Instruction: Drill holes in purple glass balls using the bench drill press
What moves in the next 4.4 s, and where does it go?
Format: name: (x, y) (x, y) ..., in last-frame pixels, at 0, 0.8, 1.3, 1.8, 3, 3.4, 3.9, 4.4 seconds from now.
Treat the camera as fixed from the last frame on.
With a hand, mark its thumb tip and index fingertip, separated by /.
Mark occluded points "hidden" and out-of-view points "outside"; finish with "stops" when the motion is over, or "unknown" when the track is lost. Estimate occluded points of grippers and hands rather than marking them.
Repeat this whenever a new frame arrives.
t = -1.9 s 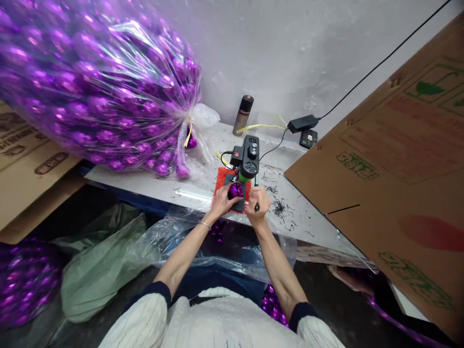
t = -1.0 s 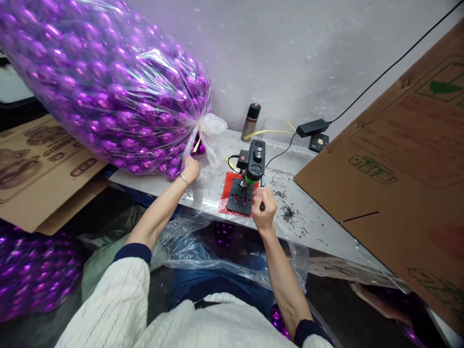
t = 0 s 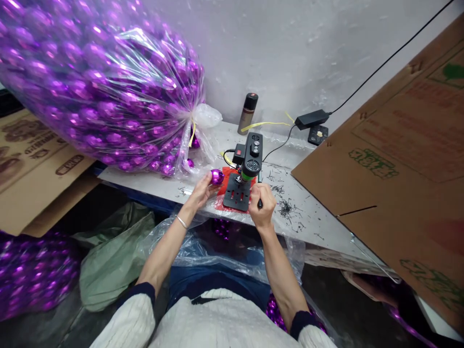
shiny purple ball: (216, 178) (240, 189) (239, 189) (238, 188) hidden hidden hidden hidden
shiny purple ball: (190, 163) (190, 163) (190, 163) (190, 163) hidden (202, 170) (234, 190) (240, 192)
left hand: (212, 171)/(217, 174) (244, 197)/(239, 183) stops
right hand: (255, 189)/(248, 195) (255, 190)/(249, 195) (253, 196)/(247, 200) (251, 198)/(246, 203) (253, 191)/(249, 198) stops

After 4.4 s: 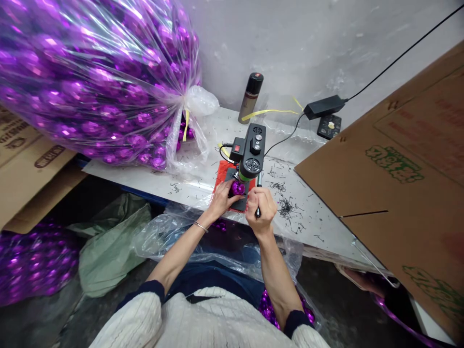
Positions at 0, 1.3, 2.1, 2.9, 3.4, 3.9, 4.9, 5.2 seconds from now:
shiny purple ball: (238, 189) (237, 188) (232, 216) hidden hidden hidden hidden hidden
shiny purple ball: hidden hidden hidden hidden (183, 138) (222, 189) (236, 189) (236, 188)
left hand: (241, 195)/(237, 179) (244, 197)/(237, 180) (237, 231)/(233, 207) unknown
right hand: (253, 196)/(246, 201) (258, 193)/(250, 203) (257, 192)/(250, 203) (255, 195)/(248, 203) (256, 194)/(247, 202) (260, 189)/(252, 199) (255, 195)/(247, 201) (251, 200)/(245, 206)

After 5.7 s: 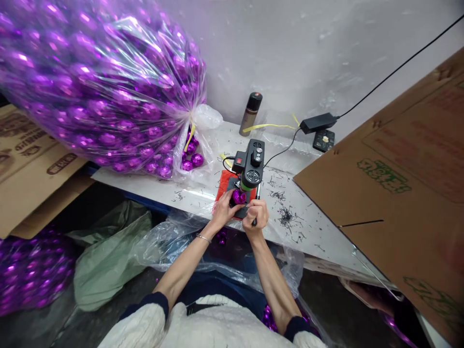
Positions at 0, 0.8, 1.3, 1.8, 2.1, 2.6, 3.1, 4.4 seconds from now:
black drill press lever: (255, 217) (261, 214) (260, 214) (268, 209) (266, 210) (265, 211) (264, 211) (255, 216)
shiny purple ball: (239, 197) (223, 242) hidden hidden hidden hidden hidden hidden
shiny purple ball: (197, 160) (197, 160) (200, 161) (210, 188) (227, 195) (237, 197) stops
left hand: (242, 204)/(237, 189) (218, 190)/(212, 172) (199, 168)/(202, 156) (212, 187)/(211, 180) (225, 191)/(227, 192) (241, 204)/(236, 190) (243, 203)/(238, 190) (243, 201)/(240, 189)
right hand: (252, 209)/(246, 214) (256, 201)/(250, 210) (256, 202)/(249, 210) (261, 194)/(255, 205) (260, 195)/(254, 204) (259, 197)/(252, 205) (259, 198)/(252, 204) (253, 208)/(247, 214)

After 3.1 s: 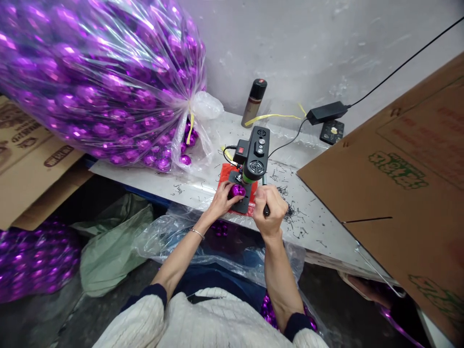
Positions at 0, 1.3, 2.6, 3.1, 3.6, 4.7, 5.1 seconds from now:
black drill press lever: (266, 208) (256, 213) (261, 211) (262, 211) (270, 205) (267, 207) (264, 210)
shiny purple ball: (186, 159) (186, 159) hidden (194, 163) (225, 189) (240, 190) (240, 191)
left hand: (244, 198)/(239, 185) (245, 196)/(241, 183) (188, 158)/(188, 158) (194, 157)/(195, 152) (224, 184)/(224, 180) (246, 199)/(240, 182) (246, 198)/(240, 182)
right hand: (260, 193)/(253, 200) (255, 204)/(248, 209) (257, 198)/(250, 206) (258, 197)/(250, 205) (262, 189)/(256, 200) (261, 193)/(253, 199) (260, 196)/(251, 201)

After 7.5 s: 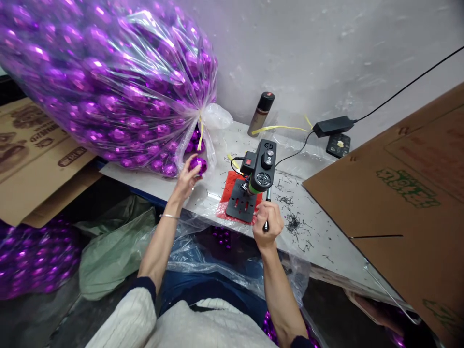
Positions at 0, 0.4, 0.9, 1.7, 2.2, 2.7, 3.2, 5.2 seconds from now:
large clear bag of purple balls: (115, 87) (115, 87) (115, 87) (115, 87) (115, 87) (115, 87) (115, 87) (103, 63)
black drill press lever: (266, 222) (267, 223) (267, 221) (268, 222) (264, 222) (263, 224) (260, 224) (274, 209)
shiny purple ball: (198, 165) (226, 201) (240, 197) (245, 200) (246, 200) (245, 199) (245, 199) hidden
left hand: (202, 165)/(199, 155) (226, 195)/(222, 193) (245, 203)/(238, 188) (250, 207)/(243, 191) (250, 207)/(243, 191) (250, 207)/(243, 192) (249, 206)/(243, 191) (92, 145)/(119, 144)

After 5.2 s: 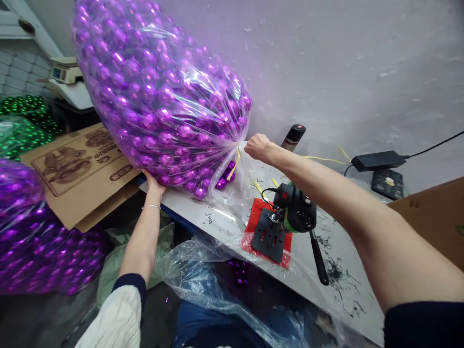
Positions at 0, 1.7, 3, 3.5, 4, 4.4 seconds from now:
large clear bag of purple balls: (161, 104) (166, 120) (188, 136) stops
black drill press lever: (320, 261) (320, 261) (320, 261) (320, 261) (318, 274) (303, 274)
shiny purple ball: hidden hidden (251, 243) (269, 230) (272, 231) (273, 232)
left hand: (140, 166)/(158, 165) (171, 197)/(167, 189) (250, 239)/(250, 232) (275, 240)/(268, 222) (278, 241)/(270, 222) (279, 243)/(269, 223)

